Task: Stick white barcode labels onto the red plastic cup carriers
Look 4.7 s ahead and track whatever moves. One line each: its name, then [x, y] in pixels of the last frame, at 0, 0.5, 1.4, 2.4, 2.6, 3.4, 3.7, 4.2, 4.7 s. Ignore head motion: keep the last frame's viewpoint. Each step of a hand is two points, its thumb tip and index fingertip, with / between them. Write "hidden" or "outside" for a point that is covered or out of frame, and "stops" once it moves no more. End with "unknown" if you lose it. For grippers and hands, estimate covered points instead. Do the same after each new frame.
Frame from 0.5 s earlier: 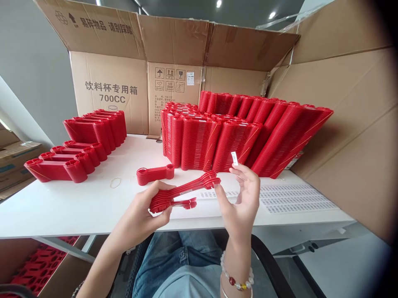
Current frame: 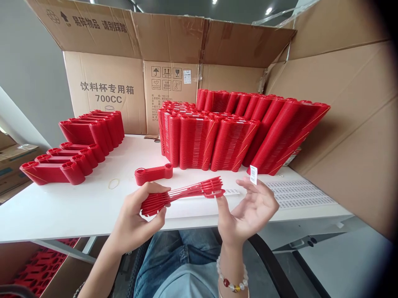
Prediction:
bunch of red plastic cup carriers: [183, 194] [182, 189] [188, 193] [183, 189] [183, 185] [189, 191] [187, 193] [183, 195] [182, 195]
white barcode label: [254, 175] [237, 168] [232, 164] [218, 170] [221, 170] [203, 191] [195, 191] [191, 191] [190, 190]
left hand: [162, 206]/[165, 196] [164, 199]/[164, 191] [174, 201]/[173, 192] [164, 197]/[167, 186] [168, 198]/[168, 185] [179, 188]/[181, 184] [186, 194]/[182, 186] [183, 191]/[181, 187] [182, 192]/[181, 188]
right hand: [219, 190]/[252, 181] [209, 188]/[237, 173] [210, 185]/[229, 171] [215, 191]/[219, 178] [220, 185]/[221, 176] [212, 192]/[210, 191] [203, 186]/[201, 190] [199, 185]/[197, 191] [196, 184]/[195, 190]

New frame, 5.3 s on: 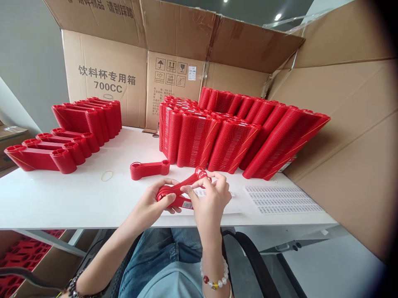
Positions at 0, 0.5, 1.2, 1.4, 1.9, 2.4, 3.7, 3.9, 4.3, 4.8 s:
bunch of red plastic cup carriers: [179, 192] [180, 191] [177, 173] [176, 173] [172, 173] stops
mostly used barcode label sheet: [190, 211] [190, 211] [193, 203] [192, 204] [173, 210] [172, 210] [171, 211] [172, 210] [179, 211] [179, 211]
white barcode label: [185, 190] [184, 187] [175, 170] [173, 169] [167, 171] stops
left hand: [180, 192]/[178, 186] [175, 192]/[175, 185] [166, 177]/[171, 177] [165, 177]/[169, 177] [164, 179]/[165, 181] stops
right hand: [186, 180]/[195, 189] [193, 172]/[198, 172] [192, 194]/[191, 186] [187, 196]/[189, 188] [170, 199]/[174, 196] [181, 194]/[181, 195] [187, 194]/[185, 178] [187, 195]/[183, 179] [196, 190]/[195, 171] [191, 193]/[195, 169]

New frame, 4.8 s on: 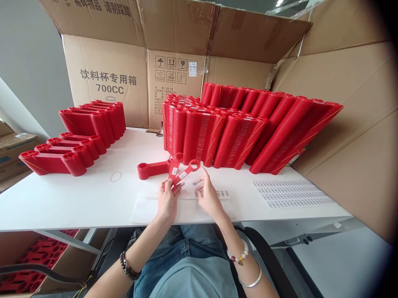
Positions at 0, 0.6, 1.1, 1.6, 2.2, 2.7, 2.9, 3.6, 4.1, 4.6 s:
bunch of red plastic cup carriers: [178, 172] [191, 174] [198, 178] [198, 178] [195, 179] [195, 180] [200, 184] [210, 200] [206, 195] [207, 191]
white barcode label: [175, 171] [191, 173] [198, 179] [199, 179] [200, 184] [201, 186] [205, 189] hidden hidden hidden
white barcode label: hidden [205, 161] hidden hidden [211, 171] [226, 170] [228, 172] [216, 173] hidden hidden
white barcode label: hidden [214, 157] [222, 151] [225, 154] [220, 167] [235, 171] [238, 172] [225, 172] hidden hidden
white barcode label: hidden [228, 153] [237, 150] [239, 153] [233, 168] [248, 174] [252, 176] hidden hidden hidden
left hand: [171, 177]/[172, 180] [184, 182]/[180, 180] [189, 188]/[185, 185] [189, 187]/[185, 184] [187, 188]/[182, 184] [187, 190]/[182, 186] [191, 193]/[184, 190] [201, 211]/[199, 202] [195, 204]/[194, 197] [198, 201]/[195, 194]
right hand: [199, 190]/[201, 167] [212, 162]/[228, 153] [218, 162]/[236, 150] [221, 168]/[239, 155] [222, 177]/[233, 169] [232, 186]/[247, 179] [236, 185]/[252, 180] [229, 183]/[237, 174] [237, 186]/[236, 176] [228, 184]/[232, 175]

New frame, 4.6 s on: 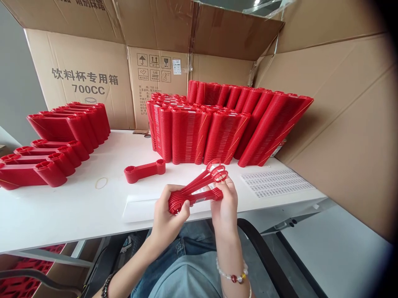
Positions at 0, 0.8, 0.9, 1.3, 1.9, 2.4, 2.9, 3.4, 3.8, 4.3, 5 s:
bunch of red plastic cup carriers: [196, 189] [190, 189] [190, 189] [188, 188] [186, 187] [187, 187] [186, 187] [186, 186] [186, 186] [187, 185] [189, 184]
white barcode label: hidden [198, 180] [194, 185] [191, 185] [191, 186] [191, 185] stops
white barcode label: hidden [212, 162] [208, 164] [205, 166] [205, 167] [204, 167] [204, 167] [204, 167] [203, 167] [210, 166] [221, 164]
white barcode label: hidden [221, 150] [215, 150] [214, 152] [214, 154] [212, 155] [211, 156] [209, 157] [208, 157] [234, 149] [241, 152]
left hand: [187, 199]/[184, 193] [185, 188]/[185, 189] [186, 188]/[185, 189] [186, 187]/[185, 188] [185, 187]/[185, 189] [184, 188]/[185, 189] [184, 187]/[185, 188] [183, 187]/[184, 188] [183, 188]/[184, 189] [184, 188]/[184, 190] [179, 184]/[178, 184]
right hand: [216, 180]/[220, 170] [204, 180]/[220, 158] [201, 181]/[213, 157] [197, 181]/[213, 158] [197, 182]/[212, 159] [197, 182]/[211, 160] [197, 181]/[210, 162] [197, 181]/[208, 162] [198, 181]/[207, 163] [197, 178]/[228, 151] [214, 173]/[239, 157]

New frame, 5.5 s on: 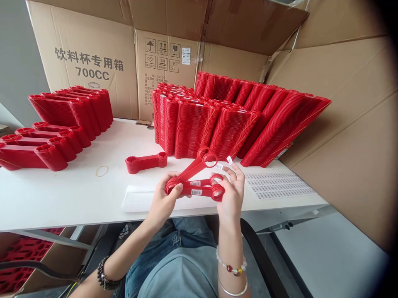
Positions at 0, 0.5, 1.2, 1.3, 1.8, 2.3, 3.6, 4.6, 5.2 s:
bunch of red plastic cup carriers: [193, 180] [193, 181] [190, 181] [189, 181] [190, 180] [189, 181] [190, 178] [198, 195] [213, 222]
white barcode label: [219, 166] [230, 161] [195, 179] [194, 179] [193, 178] [193, 178] [191, 177] hidden hidden
white barcode label: [229, 160] [243, 158] [214, 155] [213, 155] [211, 155] [209, 156] [220, 153] [235, 157] [280, 178]
left hand: [184, 182]/[181, 178] [183, 181]/[183, 181] [188, 184]/[185, 182] [187, 184]/[185, 182] [186, 183]/[185, 182] [187, 183]/[185, 182] [181, 179]/[179, 178] [184, 200]/[183, 190] [186, 228]/[191, 209]
right hand: [220, 175]/[231, 163] [223, 176]/[239, 165] [202, 177]/[215, 161] [201, 177]/[213, 161] [200, 176]/[211, 162] [200, 175]/[209, 162] [211, 167]/[221, 156] [228, 184]/[238, 164] [258, 211]/[284, 185]

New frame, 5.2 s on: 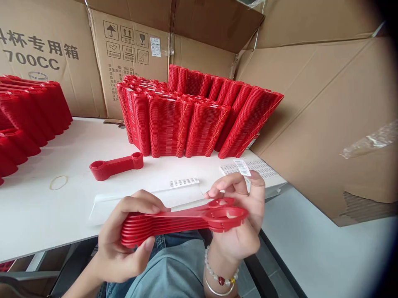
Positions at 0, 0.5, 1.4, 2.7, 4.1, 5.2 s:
bunch of red plastic cup carriers: [183, 220] [163, 177] [154, 172] [162, 174] stops
white barcode label: [242, 167] [233, 150] [182, 146] [194, 138] [194, 144] [213, 152]
left hand: [157, 232]/[159, 212] [149, 183]/[156, 187] [146, 190]/[154, 186] [149, 184]/[155, 190] [154, 194]/[159, 192] [155, 191]/[163, 190]
right hand: [226, 202]/[245, 174] [220, 187]/[234, 156] [165, 174]/[182, 153] [158, 181]/[189, 143] [168, 171]/[191, 149] [173, 175]/[208, 152]

